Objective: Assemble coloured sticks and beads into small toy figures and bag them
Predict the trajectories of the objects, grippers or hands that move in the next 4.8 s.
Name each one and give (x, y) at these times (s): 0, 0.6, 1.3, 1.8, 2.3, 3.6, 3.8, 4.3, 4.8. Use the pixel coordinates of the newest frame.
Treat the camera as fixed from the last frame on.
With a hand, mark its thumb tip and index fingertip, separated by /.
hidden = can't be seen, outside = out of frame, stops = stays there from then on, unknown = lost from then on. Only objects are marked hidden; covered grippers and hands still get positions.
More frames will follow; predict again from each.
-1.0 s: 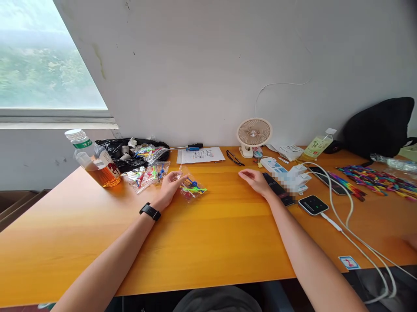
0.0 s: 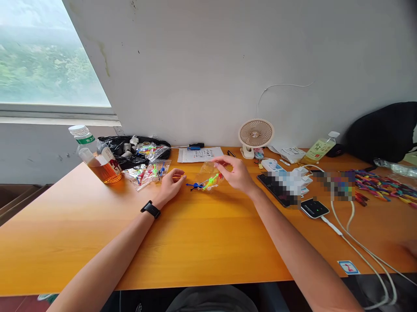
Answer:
clear plastic bag: (210, 176) (191, 145) stops
blue stick: (193, 185) (181, 187) (181, 175) (186, 173) (192, 169) stops
blue bead: (195, 185) (179, 185) (179, 174) (182, 173) (180, 175) (181, 168) stops
red stick: hidden (197, 181) (197, 181) (197, 181) (197, 181) (194, 168) hidden hidden hidden
red bead: hidden (199, 182) (199, 182) (199, 182) (199, 182) (178, 176) (175, 175) hidden hidden
black stick: hidden (193, 188) (193, 188) (193, 188) (193, 188) (193, 188) (194, 189) (191, 179) (189, 177)
black bead: hidden (194, 190) (194, 190) (194, 190) (194, 190) (194, 190) (194, 191) (191, 179) (186, 175)
left hand: (187, 176)/(184, 175) (175, 172)/(177, 174) (185, 177)/(179, 172) (186, 176)/(182, 169) (183, 176)/(180, 177) (182, 180)/(181, 180) (179, 178)/(181, 176) (184, 174)/(184, 172) (186, 176)/(186, 174)
right hand: (218, 165)/(214, 165) (207, 145)/(203, 143) (184, 175)/(184, 173) (184, 174)/(182, 171) (195, 171)/(193, 168) (195, 171)/(194, 169) (191, 183)/(196, 181) (188, 182)/(191, 181) (187, 175)/(185, 171)

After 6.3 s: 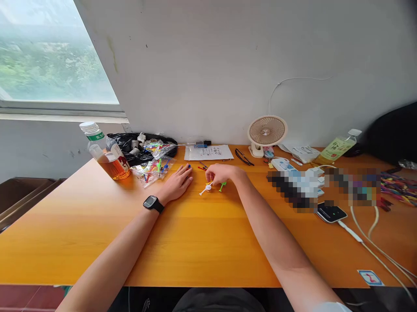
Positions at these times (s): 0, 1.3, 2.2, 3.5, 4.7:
yellow stick: (210, 183) (204, 160) (213, 161) stops
white stick: (205, 190) (205, 190) (209, 187) hidden (214, 167)
green stick: (222, 186) (222, 186) (222, 186) (222, 186) (203, 157)
green bead: (224, 184) (224, 184) (224, 184) (224, 184) (203, 157)
left hand: (192, 178)/(194, 168) (201, 169)/(202, 167) (194, 169)/(200, 165) (202, 174)/(200, 174) (204, 163)/(203, 157)
right hand: (215, 188)/(209, 183) (203, 168)/(201, 165) (212, 188)/(207, 186) (199, 171)/(204, 171) (204, 160)/(204, 156)

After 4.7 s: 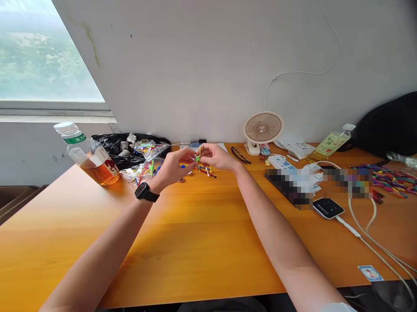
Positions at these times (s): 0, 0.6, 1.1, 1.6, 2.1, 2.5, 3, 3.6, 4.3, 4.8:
black stick: (209, 174) hidden hidden (201, 184) (200, 186) (198, 186) (195, 183) hidden hidden hidden
green stick: (198, 159) (197, 160) (197, 172) (197, 183) (194, 183) (190, 183) hidden hidden hidden hidden
green bead: (197, 159) hidden hidden (187, 177) stops
left hand: (199, 165)/(198, 158) (198, 179)/(192, 176) (192, 180)/(192, 166) (194, 177)/(196, 170) (193, 176)/(196, 173) (192, 175)/(195, 171) (193, 183)/(195, 170) (182, 167)/(188, 163) (179, 176)/(187, 166) (179, 166)/(183, 160)
right hand: (199, 161)/(199, 158) (197, 166)/(196, 165) (200, 175)/(203, 166) (195, 176)/(194, 173) (197, 188)/(194, 176) (193, 185)/(193, 178) (198, 189)/(192, 174) (194, 189)/(187, 171) (190, 187)/(186, 174) (188, 182)/(185, 166)

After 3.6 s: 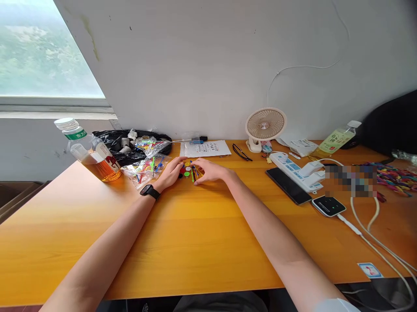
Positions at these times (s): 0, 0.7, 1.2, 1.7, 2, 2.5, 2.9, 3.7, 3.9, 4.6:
clear plastic bag: (150, 145) (150, 145) (150, 145) (153, 138) (184, 144) (217, 162) (216, 162) (235, 149) (240, 153) (194, 140)
left hand: (183, 163)/(189, 159) (180, 172)/(188, 163) (180, 163)/(184, 157) (157, 147)/(156, 136) (176, 140)/(170, 133) (191, 162)/(190, 154) (198, 177)/(200, 169) (193, 176)/(198, 168) stops
right hand: (195, 186)/(188, 168) (191, 184)/(187, 170) (189, 179)/(185, 163) (203, 156)/(202, 148) (197, 152)/(194, 149) (228, 154)/(227, 152) (220, 146)/(223, 147) (246, 135)/(244, 135) (253, 137)/(252, 139) (217, 154)/(216, 151)

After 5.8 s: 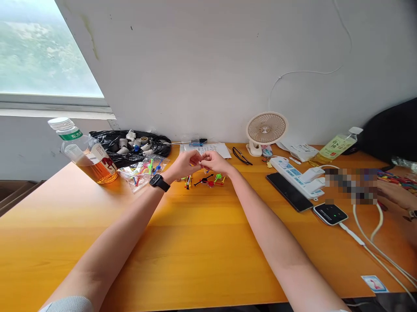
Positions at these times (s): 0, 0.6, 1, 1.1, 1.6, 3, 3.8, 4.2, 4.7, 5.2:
white stick: (200, 162) (201, 165) (202, 163) (202, 163) (208, 169) stops
blue stick: (217, 168) (217, 168) (217, 168) (217, 168) (217, 168) (207, 166) (204, 166) hidden hidden hidden
blue bead: (214, 167) (214, 167) (214, 167) (214, 167) (214, 167) (204, 168) stops
black stick: (202, 181) (202, 181) (202, 181) (202, 181) (202, 181) (202, 181) (202, 181) (202, 177) (207, 159) (205, 158)
black bead: (205, 180) (205, 180) (205, 180) (205, 180) (205, 180) (205, 180) (205, 180) (206, 178) (206, 159) (204, 159)
red stick: (212, 183) (212, 183) (212, 183) (212, 183) (212, 183) (212, 183) (212, 183) (212, 183) (212, 183) (206, 170)
left hand: (201, 167)/(201, 164) (200, 168)/(198, 165) (199, 170)/(198, 169) (200, 170)/(199, 168) (196, 168)/(199, 164) (203, 170)/(205, 167) (200, 171)/(202, 168) (197, 169)/(203, 166) (205, 161)/(203, 155) (207, 164)/(203, 153)
right hand: (200, 164)/(201, 163) (195, 166)/(200, 163) (199, 167)/(203, 165) (200, 167)/(203, 165) (213, 162)/(214, 161) (207, 167)/(207, 163) (209, 170)/(206, 170) (208, 182)/(206, 181) (207, 165)/(206, 162) (205, 164)/(206, 162)

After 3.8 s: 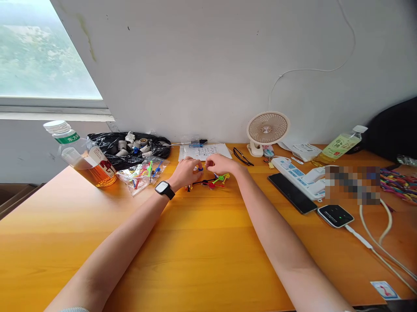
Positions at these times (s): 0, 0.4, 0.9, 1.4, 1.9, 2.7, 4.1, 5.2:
black stick: (202, 182) (202, 180) (206, 161) (205, 160) (213, 178) stops
black bead: (205, 182) (206, 180) (206, 160) (204, 160) hidden hidden (197, 176) hidden
red stick: (214, 185) (214, 185) (214, 185) (208, 173) (201, 161) (209, 156) (210, 168) (208, 180)
green bead: (222, 178) (222, 178) (222, 178) (222, 178) (222, 178) (222, 178) (222, 178) (208, 162)
left hand: (201, 173)/(202, 170) (198, 170)/(203, 168) (205, 163)/(203, 156) (207, 166)/(203, 154) (198, 163)/(198, 162) (201, 173)/(203, 168) (203, 181)/(202, 178) (203, 171)/(205, 163)
right hand: (209, 171)/(207, 172) (209, 184)/(207, 183) (208, 167)/(206, 164) (205, 166)/(206, 163) (206, 167)/(205, 165) (211, 165)/(213, 162) (212, 178)/(209, 171) (219, 179)/(215, 170)

